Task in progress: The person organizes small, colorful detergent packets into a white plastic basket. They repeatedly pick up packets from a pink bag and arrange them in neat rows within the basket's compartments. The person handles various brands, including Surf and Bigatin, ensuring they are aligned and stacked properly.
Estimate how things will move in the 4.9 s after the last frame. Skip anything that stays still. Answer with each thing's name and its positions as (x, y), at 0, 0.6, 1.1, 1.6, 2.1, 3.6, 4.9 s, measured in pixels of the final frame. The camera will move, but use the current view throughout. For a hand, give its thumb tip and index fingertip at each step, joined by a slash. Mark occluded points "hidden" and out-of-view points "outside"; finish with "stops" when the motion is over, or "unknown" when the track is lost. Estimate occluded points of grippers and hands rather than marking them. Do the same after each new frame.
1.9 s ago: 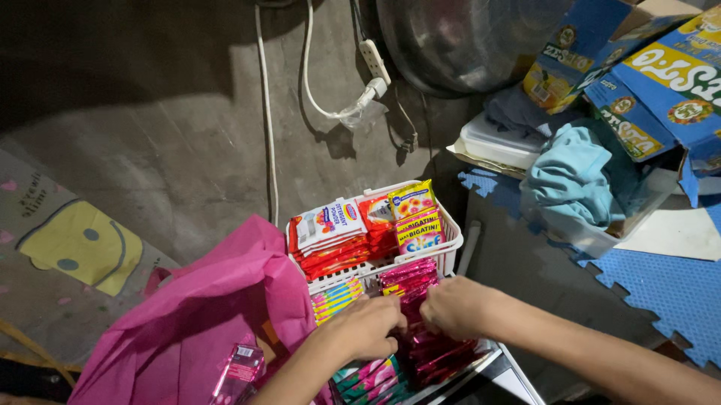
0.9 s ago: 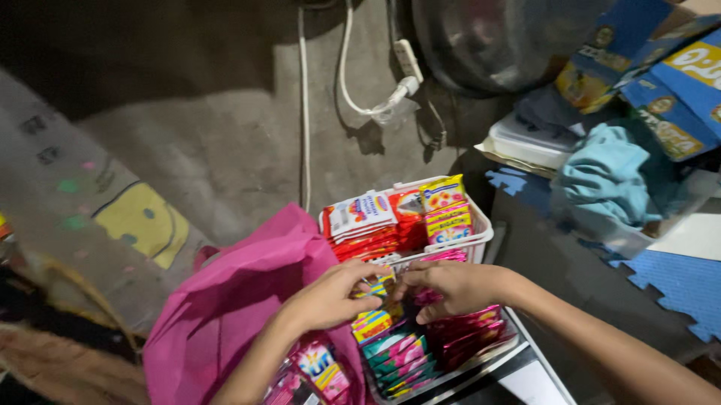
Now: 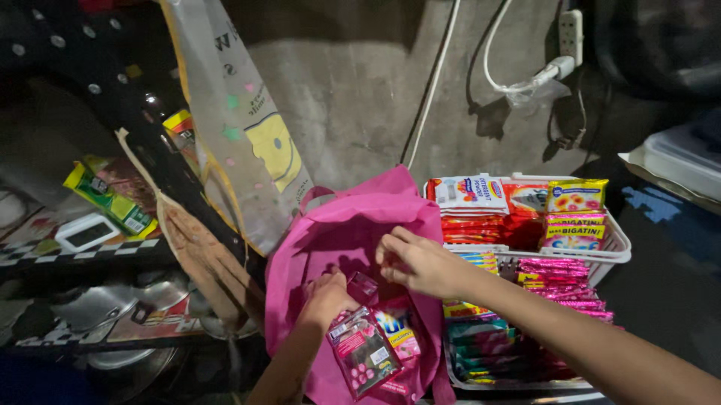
pink Surf packet with yellow band: (360, 289) (357, 270) (405, 264) (451, 253) (494, 241) (581, 218) (570, 236)
left hand: (358, 308)/(336, 278) (353, 263)/(343, 249) (383, 263)/(388, 254) (406, 248)/(416, 253) (470, 234)/(451, 205) (530, 223)/(533, 203) (541, 240)/(534, 235)
right hand: (382, 275)/(386, 264) (383, 266)/(372, 234) (431, 218)/(419, 242) (465, 244)/(456, 240) (506, 236)/(491, 227) (592, 215)/(592, 204) (586, 237)/(585, 228)

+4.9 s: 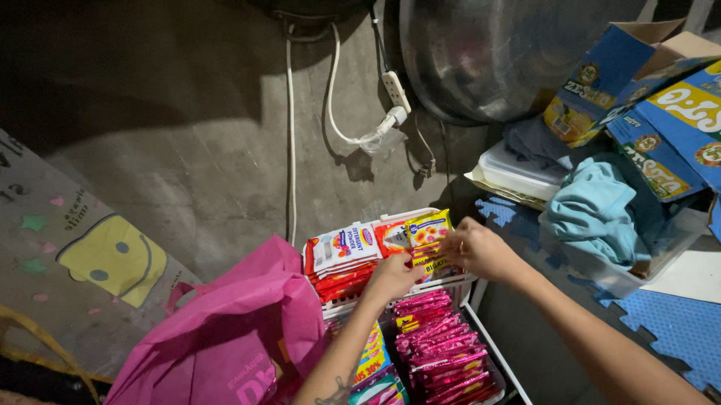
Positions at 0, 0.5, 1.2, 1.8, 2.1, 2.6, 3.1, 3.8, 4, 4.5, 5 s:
magenta Surf fabric conditioner sachet: outside outside outside outside (286, 396) (356, 351) (446, 268) (454, 276) (460, 275) (460, 301) (460, 298)
left hand: (420, 270)/(416, 264) (380, 287)/(383, 266) outside/(271, 388) (271, 374)/(273, 364) (281, 367)/(288, 355) (338, 318)/(339, 303) (400, 294)/(396, 280) (414, 329)/(413, 318) (432, 353)/(426, 345) (451, 390)/(437, 351) (452, 403)/(443, 359)
right hand: (449, 260)/(447, 252) (405, 278)/(398, 264) (316, 340)/(308, 306) (340, 342)/(332, 318) (330, 396)/(306, 336) (370, 350)/(362, 334) (456, 278)/(458, 267) (466, 280)/(457, 273) (474, 278)/(465, 270) (474, 298)/(456, 286) (473, 296)/(458, 286)

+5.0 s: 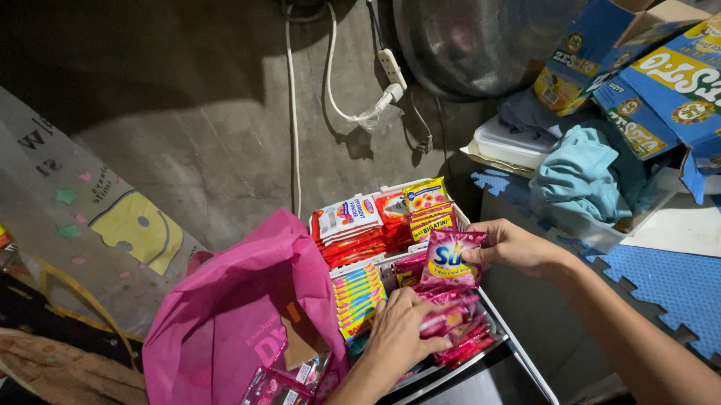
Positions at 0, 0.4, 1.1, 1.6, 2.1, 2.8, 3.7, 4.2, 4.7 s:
magenta Surf fabric conditioner sachet: (453, 259) (452, 273) (442, 297) (442, 306) (441, 303) hidden hidden hidden hidden
left hand: (447, 348)/(438, 311) (431, 345)/(447, 334) (414, 306)/(419, 296) (429, 313)/(436, 310) (424, 302)/(422, 296) (414, 303)/(416, 285) (427, 312)/(423, 291) (443, 306)/(434, 304) (420, 332)/(416, 317)
right hand: (465, 256)/(451, 249) (465, 267)/(454, 264) (460, 301)/(460, 287) (460, 314)/(455, 306) (460, 291)/(458, 282) (478, 326)/(475, 298) (456, 356)/(438, 338) (444, 388)/(441, 354) (497, 342)/(476, 307)

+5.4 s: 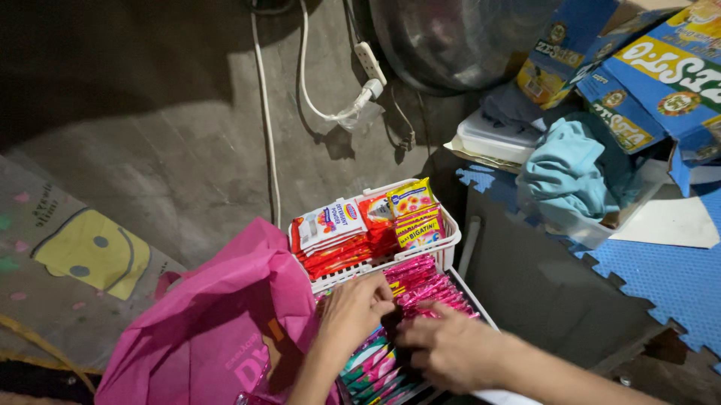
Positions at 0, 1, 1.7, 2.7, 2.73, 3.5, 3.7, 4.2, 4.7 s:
pink Surf packet with yellow band: hidden outside outside (335, 306) (337, 303) (400, 284) (380, 276) (287, 289) (236, 329)
left hand: (396, 313)/(389, 302) (286, 324)/(291, 300) outside/(241, 392) (306, 313)/(312, 306) (310, 314)/(313, 306) (382, 275)/(377, 268) (362, 263)/(361, 257) (264, 280)/(259, 273) (220, 316)/(198, 296)
right hand: (434, 385)/(426, 366) (361, 335)/(339, 316) (300, 357)/(281, 336) (371, 317)/(357, 295) (371, 307)/(361, 288) (401, 246)/(396, 236) (399, 239)/(392, 221) (342, 285)/(341, 241) (305, 299)/(302, 276)

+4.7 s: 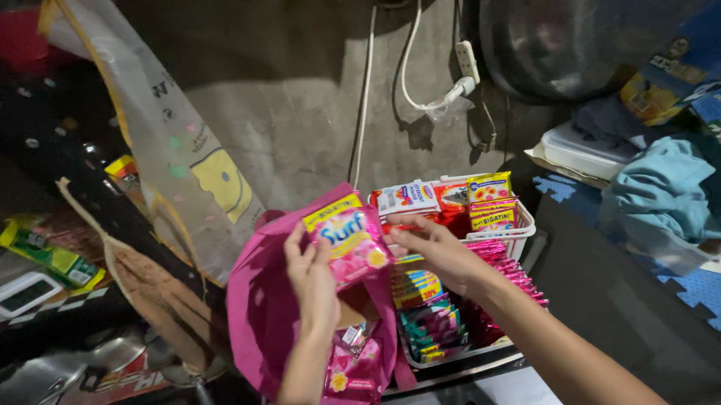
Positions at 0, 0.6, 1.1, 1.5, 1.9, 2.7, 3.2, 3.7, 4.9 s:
pink Surf packet with yellow band: (348, 241) (370, 261) (388, 260) (389, 242) (415, 236) (439, 238) (482, 197) (506, 199) (492, 220)
left hand: (324, 239)/(306, 222) (348, 245)/(336, 232) (391, 261)/(371, 233) (379, 254)/(372, 225) (392, 238)/(395, 221) (416, 234)/(418, 218) (454, 184)/(468, 184) (490, 199)/(486, 189) (477, 235)/(465, 225)
right hand: (396, 238)/(390, 223) (390, 240)/(387, 260) (416, 225)/(394, 235) (446, 224)/(437, 226) (437, 237)/(435, 236) (474, 223)/(466, 199) (509, 177)/(511, 170) (520, 187)/(519, 177) (518, 198)/(521, 191)

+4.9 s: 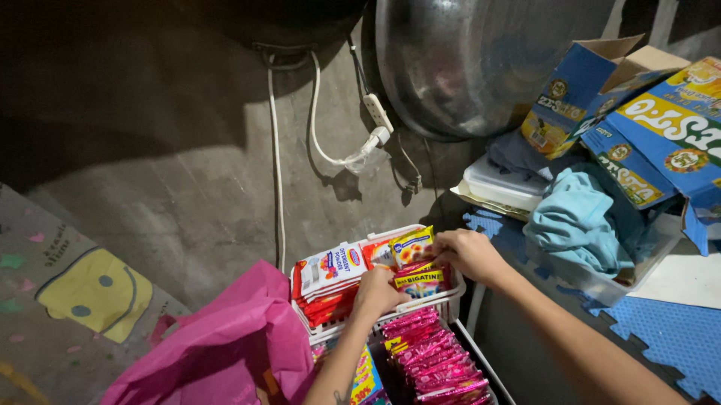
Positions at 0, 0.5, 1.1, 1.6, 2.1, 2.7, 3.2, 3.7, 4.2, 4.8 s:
pink rose-print sachet: hidden hidden hidden hidden outside outside outside outside outside (361, 380)
left hand: (408, 299)/(395, 289) (388, 308)/(389, 301) (382, 302)/(384, 296) (405, 312)/(399, 274) (299, 351)/(301, 330) outside outside outside outside (343, 375)/(337, 343)
right hand: (438, 261)/(441, 252) (442, 252)/(441, 248) (425, 275)/(424, 242) (415, 311)/(410, 258) (354, 340)/(351, 271) outside/(256, 370) (286, 386)/(286, 347) (286, 363)/(270, 364) (317, 383)/(305, 348) (382, 331)/(364, 317)

